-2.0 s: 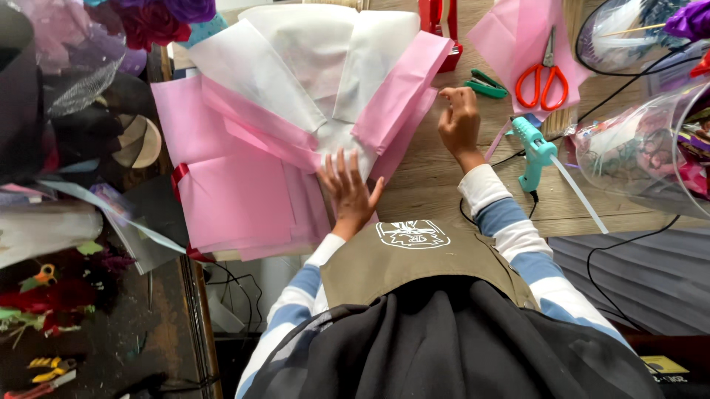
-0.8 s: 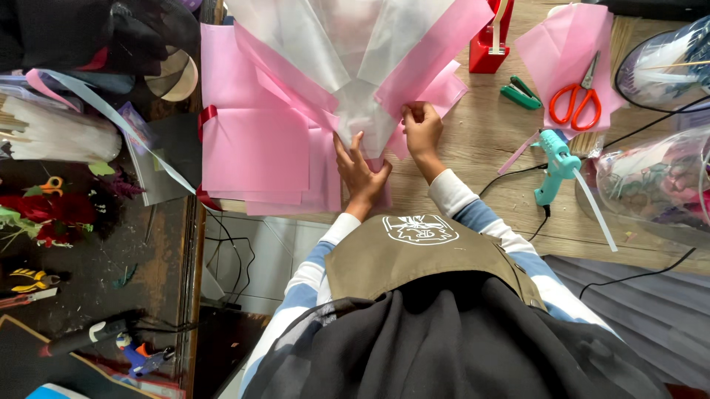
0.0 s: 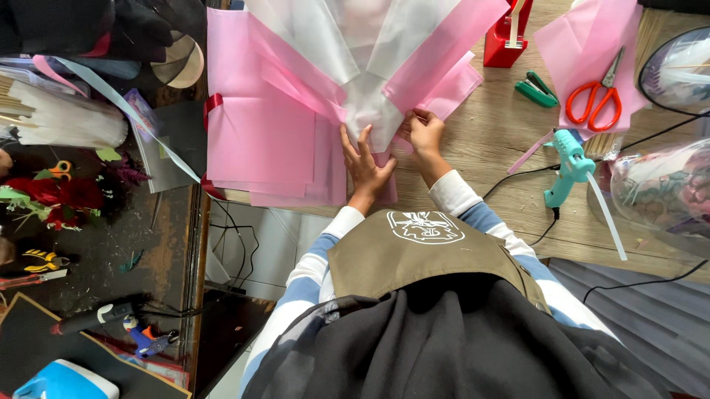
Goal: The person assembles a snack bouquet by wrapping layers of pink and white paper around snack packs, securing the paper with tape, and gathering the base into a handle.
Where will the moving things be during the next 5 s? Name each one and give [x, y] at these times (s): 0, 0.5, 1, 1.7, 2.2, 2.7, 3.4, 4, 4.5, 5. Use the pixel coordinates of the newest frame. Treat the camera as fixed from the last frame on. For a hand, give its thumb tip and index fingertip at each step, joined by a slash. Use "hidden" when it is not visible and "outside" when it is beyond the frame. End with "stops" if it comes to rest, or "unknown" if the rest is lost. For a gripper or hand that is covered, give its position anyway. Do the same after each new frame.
snack bouquet in pink and white wrap: [364, 61] [377, 56] [387, 47] stops
folded pink paper sheet: [450, 91] [457, 95] [462, 93] [460, 97] [463, 95] [462, 97] [470, 86] [468, 83] [466, 85] [463, 91]
small piece of tape: hidden hidden hidden [525, 23] [529, 32] [527, 37] [427, 121] hidden hidden hidden
left hand: [395, 163]/[371, 128] [400, 164]/[377, 126] [415, 143]/[433, 112] [404, 152]/[421, 121] [406, 149]/[421, 119] [407, 151]/[422, 119] [408, 145]/[421, 116] [406, 147]/[421, 116] [405, 146]/[425, 112] [408, 158]/[371, 122]
right hand: [406, 108]/[412, 106] [414, 113]/[418, 112] [421, 111]/[424, 110] [525, 25]/[520, 32] [529, 31]/[527, 37] [521, 32]/[524, 42] [421, 127]/[427, 109] [416, 118]/[428, 98] [419, 116]/[427, 116] [416, 113]/[418, 116]

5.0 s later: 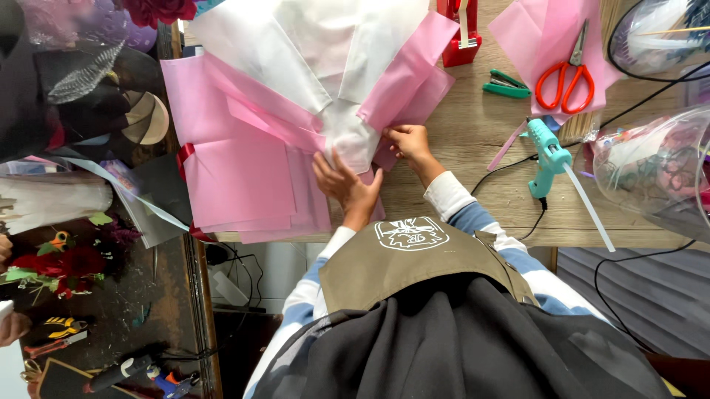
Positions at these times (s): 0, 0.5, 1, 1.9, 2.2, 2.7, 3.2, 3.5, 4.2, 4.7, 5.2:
snack bouquet in pink and white wrap: [333, 75] [329, 74] [337, 71] [346, 69] [347, 66] [351, 74] stops
folded pink paper sheet: [424, 100] [420, 101] [428, 104] [436, 109] [437, 107] [441, 107] [441, 108] [443, 108] [447, 111] [440, 112] [438, 112]
left hand: [380, 177]/[333, 153] [377, 186]/[327, 161] [376, 184]/[325, 153] [378, 186]/[326, 150] [379, 182]/[331, 149] [386, 175]/[394, 132] [385, 155]/[399, 133] [385, 155]/[399, 133] [385, 157]/[400, 136] [387, 158]/[402, 139] [391, 167]/[401, 143]
right hand: [380, 132]/[383, 133] [373, 135]/[382, 132] [393, 133]/[400, 121] [385, 134]/[391, 134] [387, 138]/[391, 132] [397, 140]/[399, 139] [407, 149]/[408, 146] [408, 146]/[410, 136] [398, 148]/[400, 148] [396, 142]/[397, 149] [394, 147]/[392, 144]

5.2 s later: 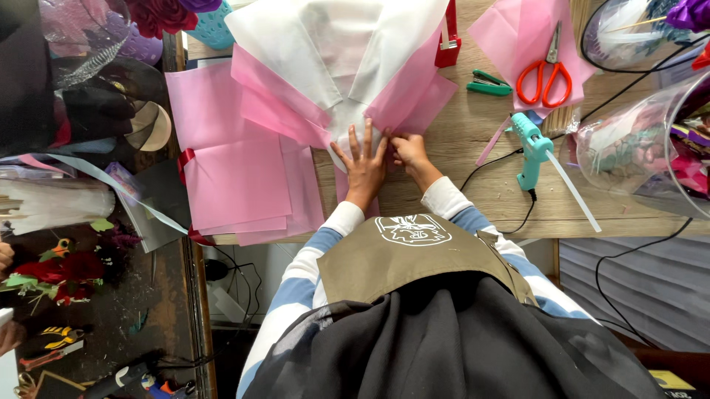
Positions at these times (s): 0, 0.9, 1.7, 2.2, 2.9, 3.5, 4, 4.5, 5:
snack bouquet in pink and white wrap: [344, 73] [325, 73] [368, 74] [356, 78] [340, 97] [354, 92] stops
folded pink paper sheet: [427, 104] [410, 115] [428, 173] [420, 172] [349, 133] [304, 127] [295, 127] [287, 141] [278, 132]
left hand: [384, 158]/[393, 133] [367, 176]/[320, 158] [371, 168]/[347, 136] [365, 167]/[361, 149] [333, 173]/[334, 167] [341, 169]/[321, 164] [338, 161]/[333, 167] [347, 158]/[325, 155] [346, 160]/[301, 148]
right hand: [387, 140]/[385, 137] [373, 140]/[400, 149] [372, 155]/[376, 140] [365, 155]/[380, 125] [342, 165]/[338, 148] [396, 165]/[400, 160] [346, 158]/[343, 153] [379, 169]/[403, 148] [384, 167]/[385, 152]

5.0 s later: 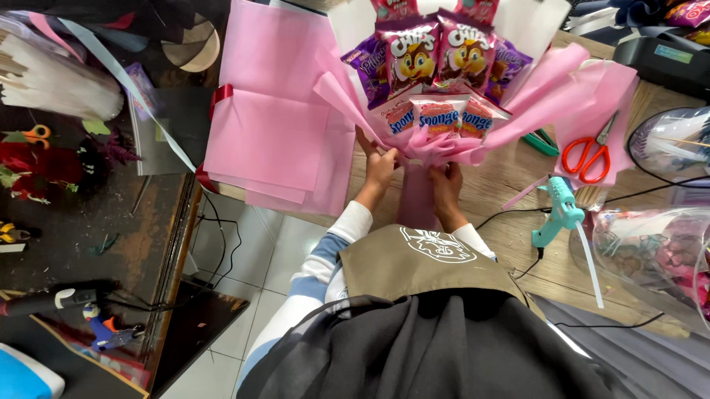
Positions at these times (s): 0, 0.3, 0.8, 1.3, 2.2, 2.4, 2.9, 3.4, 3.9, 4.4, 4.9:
snack bouquet in pink and white wrap: [437, 95] [425, 91] [407, 101] [407, 104] [415, 104] [415, 104] [415, 105] [415, 105] [415, 106] [418, 105] [423, 104]
folded pink paper sheet: [346, 105] [326, 108] [323, 130] [326, 127] [334, 121] [338, 124] [338, 130] [340, 128] [340, 125] [339, 129] [343, 119]
left hand: [404, 160]/[360, 129] [388, 162]/[360, 136] [377, 148]/[382, 152] [373, 149]/[372, 153] [357, 130]/[365, 136] [351, 143]/[349, 137] [376, 158]/[375, 155] [385, 167]/[382, 163] [388, 164]/[387, 159] [391, 163]/[390, 166] [396, 162]/[391, 165]
right hand: [431, 179]/[436, 165] [419, 176]/[426, 160] [412, 181]/[416, 171] [409, 185]/[413, 179] [396, 169]/[397, 165] [394, 168]/[397, 165] [393, 167]/[396, 166] [396, 165]/[397, 164] [428, 173]/[450, 169] [400, 174]/[438, 166] [402, 168]/[437, 165]

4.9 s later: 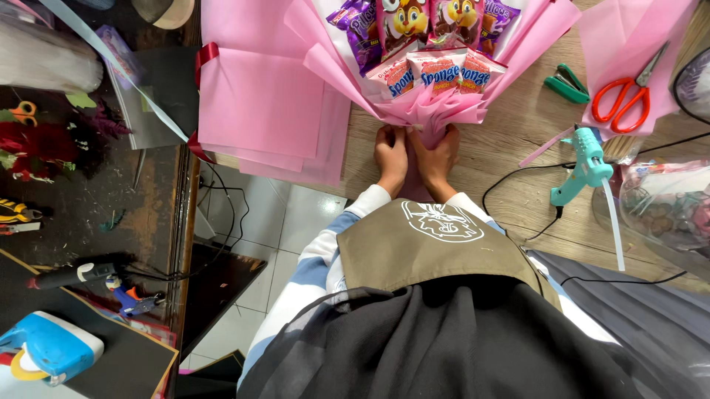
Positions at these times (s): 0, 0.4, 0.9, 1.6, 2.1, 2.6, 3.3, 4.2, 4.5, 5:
snack bouquet in pink and white wrap: [433, 55] [439, 52] [438, 55] [410, 54] [407, 47] [411, 57] [413, 60] stops
folded pink paper sheet: [342, 80] [340, 77] [345, 65] [325, 87] [326, 84] [320, 73] [332, 89] [334, 93] [334, 99] [335, 109]
left hand: [403, 126]/[398, 129] [389, 130]/[376, 120] [378, 107]/[368, 95] [346, 100]/[357, 96] [343, 94]/[371, 86] [339, 103]/[368, 103] [371, 118]/[367, 120] [396, 131]/[396, 141] [397, 138]/[397, 140] [404, 142]/[401, 145]
right hand: [409, 133]/[449, 127] [407, 134]/[447, 128] [406, 136]/[449, 129] [394, 140]/[439, 130] [391, 133]/[391, 126] [392, 133]/[396, 129] [395, 132]/[398, 130] [397, 131]/[401, 130] [400, 136]/[405, 135] [429, 142]/[452, 130]

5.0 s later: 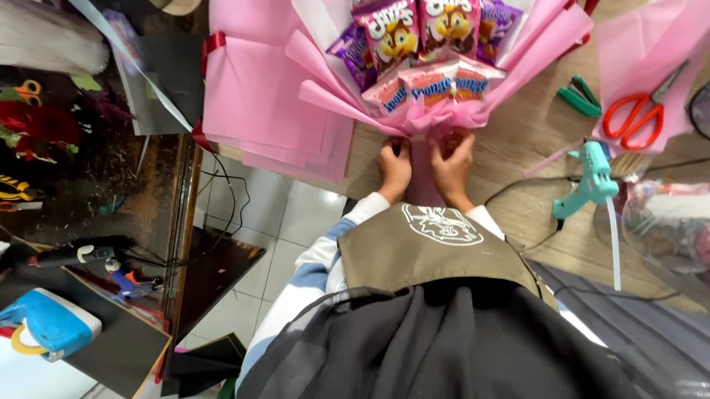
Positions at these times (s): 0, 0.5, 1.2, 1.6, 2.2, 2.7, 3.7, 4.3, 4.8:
folded pink paper sheet: [339, 106] [345, 100] [352, 83] [349, 90] [346, 100] stops
left hand: [407, 144]/[404, 147] [415, 137]/[405, 141] [415, 135]/[406, 138] [416, 137]/[405, 137] [414, 134]/[406, 135] [408, 135]/[404, 138] stops
right hand: [432, 147]/[456, 137] [434, 148]/[447, 133] [425, 153]/[426, 144] [425, 147]/[424, 146] [424, 155]/[421, 150] [422, 160]/[419, 154] [414, 151]/[423, 156] [413, 152]/[417, 152] [420, 159]/[427, 151]

